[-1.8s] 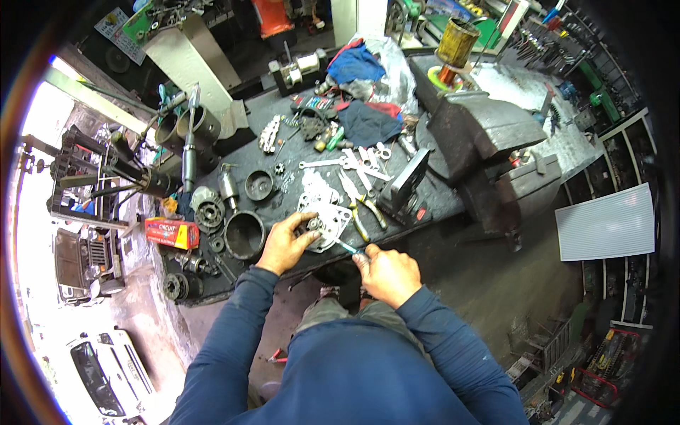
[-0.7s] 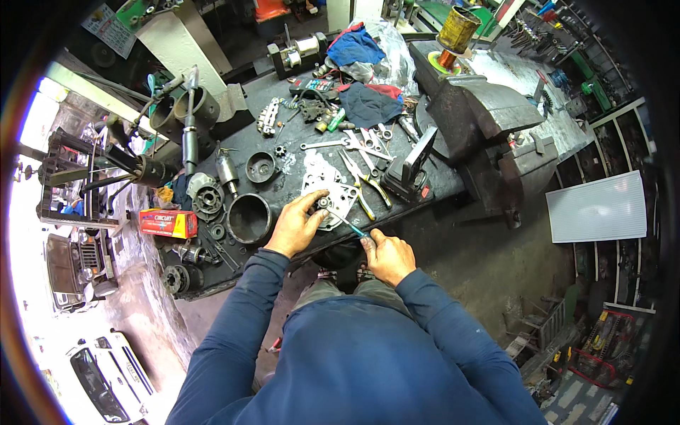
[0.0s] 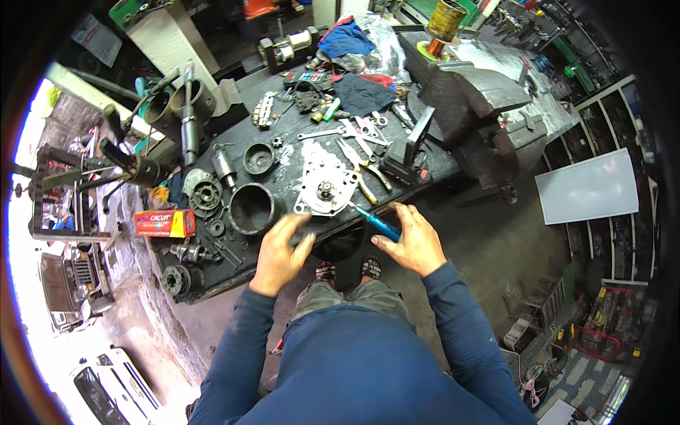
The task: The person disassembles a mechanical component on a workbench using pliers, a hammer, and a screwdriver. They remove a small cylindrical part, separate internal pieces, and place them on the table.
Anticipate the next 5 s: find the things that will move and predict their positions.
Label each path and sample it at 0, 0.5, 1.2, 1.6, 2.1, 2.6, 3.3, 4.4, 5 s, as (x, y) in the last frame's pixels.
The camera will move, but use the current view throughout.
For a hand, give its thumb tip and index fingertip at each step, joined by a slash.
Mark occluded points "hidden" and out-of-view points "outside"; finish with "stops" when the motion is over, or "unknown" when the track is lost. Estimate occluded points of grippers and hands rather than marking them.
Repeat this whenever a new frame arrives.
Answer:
long red-handled screwdriver: hidden hidden (527, 8) (527, 8) (527, 8) (513, 3) (574, 11) (354, 294) (260, 194)
left hand: (311, 238)/(306, 214) (299, 302)/(290, 297) (389, 263)/(386, 268) (428, 228)/(424, 232) (488, 262)/(483, 267) (495, 256)/(489, 260) (522, 212)/(510, 214) (391, 323)/(377, 323) (250, 206)/(242, 198)
right hand: (378, 239)/(396, 207) (553, 217)/(561, 208) (561, 129)/(562, 123) (556, 84)/(557, 81) (539, 16)/(537, 10) outside unknown

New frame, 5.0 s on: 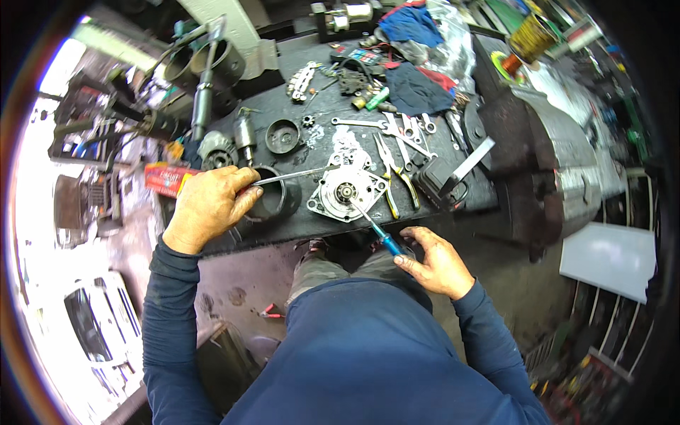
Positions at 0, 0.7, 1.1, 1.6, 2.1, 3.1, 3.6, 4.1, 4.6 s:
teal-blue handled screwdriver: (378, 231) (382, 230) (387, 227) (387, 234) (381, 241) (401, 221) (402, 226) (400, 228) (388, 227)
long red-handled screwdriver: (274, 178) (287, 170) (291, 169) (291, 168) (297, 172) (303, 166) (305, 171) (307, 186) (290, 199)
left hand: (257, 194)/(251, 182) (270, 171)/(270, 161) (275, 169)/(275, 161) (275, 169)/(271, 162) (280, 173)/(277, 165) (279, 164)/(280, 155) (283, 170)/(281, 161) (272, 187)/(273, 182) (273, 206)/(265, 202)
right hand: (396, 262)/(406, 235) (388, 254)/(400, 241) (397, 251)/(408, 236) (388, 249)/(404, 255) (382, 257)/(397, 268) (407, 236)/(428, 237) (408, 241)/(429, 243) (408, 244)/(427, 247) (397, 243)/(416, 248)

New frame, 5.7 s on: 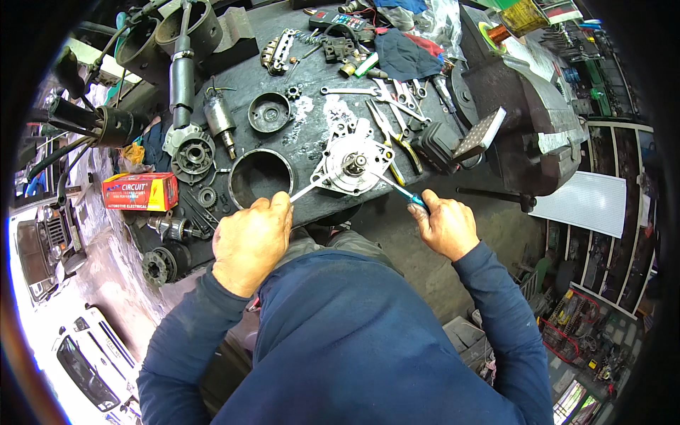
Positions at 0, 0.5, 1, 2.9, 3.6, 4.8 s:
teal-blue handled screwdriver: (408, 195) (408, 191) (404, 194) (399, 195) (403, 159) (357, 133)
long red-handled screwdriver: (294, 198) (297, 187) (296, 187) (296, 200) (315, 188) (297, 193)
left hand: (286, 208)/(274, 209) (277, 203)/(272, 197) (277, 202)/(272, 197) (288, 215)/(277, 214) (300, 202)/(290, 203) (287, 210)/(275, 213)
right hand: (410, 207)/(427, 207) (410, 205)/(427, 207) (404, 207)/(421, 210) (403, 206)/(413, 209) (387, 182)/(390, 169) (348, 165)/(348, 149)

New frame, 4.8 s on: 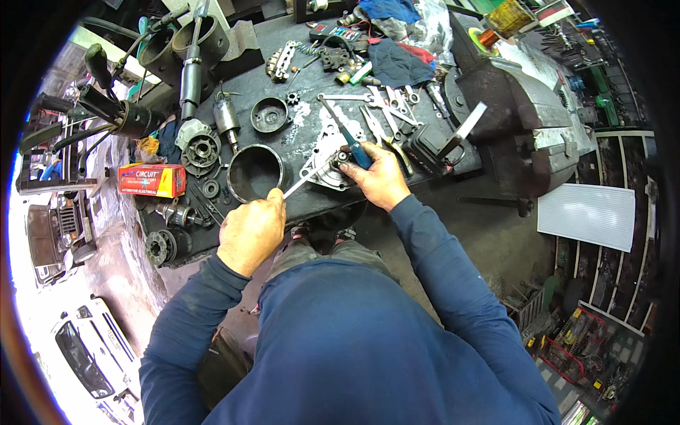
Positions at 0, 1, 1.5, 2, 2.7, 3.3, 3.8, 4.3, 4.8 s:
teal-blue handled screwdriver: (348, 138) (329, 145) (318, 144) (333, 141) (347, 146) (365, 151) (365, 152) (376, 129) (627, 129)
long red-handled screwdriver: (290, 191) (291, 157) (288, 154) (281, 157) (304, 165) (312, 166) (312, 163) (365, 188) (617, 141)
left hand: (280, 205)/(269, 208) (329, 168)/(321, 154) (320, 169)/(316, 157) (327, 172)/(314, 154) (337, 175)/(330, 154) (341, 179)/(333, 159) (340, 176)/(331, 157) (344, 211)/(348, 142) (307, 159)/(298, 146)
right hand: (339, 168)/(341, 154) (329, 174)/(336, 156) (326, 177)/(332, 159) (333, 170)/(332, 154) (343, 173)/(340, 162) (348, 176)/(347, 163) (350, 171)/(352, 161) (349, 174)/(357, 143) (618, 157)/(621, 142)

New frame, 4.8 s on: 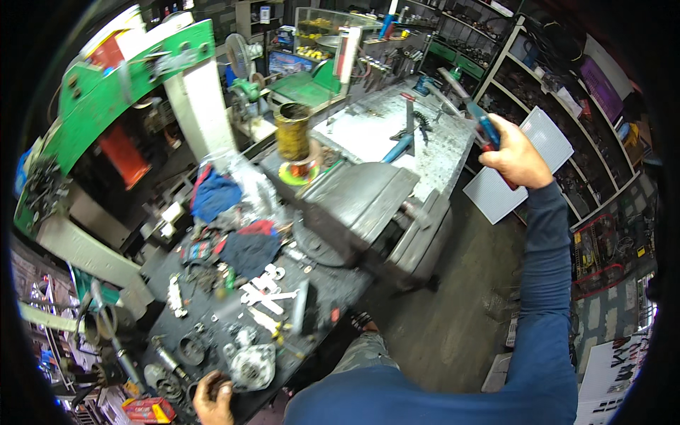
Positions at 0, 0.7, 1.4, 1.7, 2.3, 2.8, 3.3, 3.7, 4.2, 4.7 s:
teal-blue handled screwdriver: (475, 110) (429, 137) (430, 43) (398, 35) (387, 34) (373, 29) (377, 24) (402, 4) (408, 15) (414, 28)
long red-handled screwdriver: (475, 133) (424, 157) (428, 54) (396, 32) (383, 31) (367, 21) (374, 38) stops
left hand: (226, 383)/(218, 372) (289, 385)/(262, 385) (393, 379)/(391, 385) (429, 335)/(427, 340) (431, 321)/(434, 323) (415, 320)/(420, 321) (418, 316)/(418, 322) (410, 311)/(409, 316) (418, 318)/(416, 323) (432, 321)/(431, 323)
right hand: (485, 155)/(479, 132) (432, 166)/(426, 155) (424, 58)/(420, 54) (399, 35)/(395, 28) (378, 24)/(379, 23) (362, 20)/(361, 20) (369, 14)/(366, 12) outside (393, 19)/(393, 19) (406, 44)/(403, 36)

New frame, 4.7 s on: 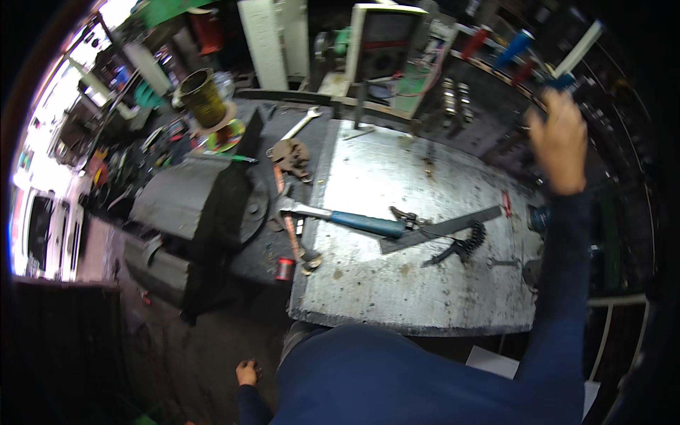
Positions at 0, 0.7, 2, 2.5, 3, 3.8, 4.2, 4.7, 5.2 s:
silver starter motor housing with pinion gear: hidden hidden (149, 200) (151, 206) (132, 204) (134, 213) (139, 221) (139, 222) (120, 211)
claw hammer with blue grip: (342, 218) (340, 215) (85, 273) (100, 241) (100, 212) (83, 207) (102, 220) (138, 279) (118, 232)
left hand: (252, 359)/(253, 359) (245, 360)/(245, 361) (146, 225)/(128, 193) (142, 224)/(133, 192) (122, 220)/(114, 186) (122, 226)/(119, 190) (126, 233)/(127, 197) (125, 233)/(133, 200) (103, 216)/(117, 197)
right hand: (537, 113)/(541, 96) (342, 220)/(339, 207) (84, 291)/(103, 264) (103, 244)/(111, 244) (104, 216)/(109, 206) (88, 209)/(93, 206) (105, 223)/(112, 216) (136, 275)/(145, 272) (119, 238)/(129, 227)

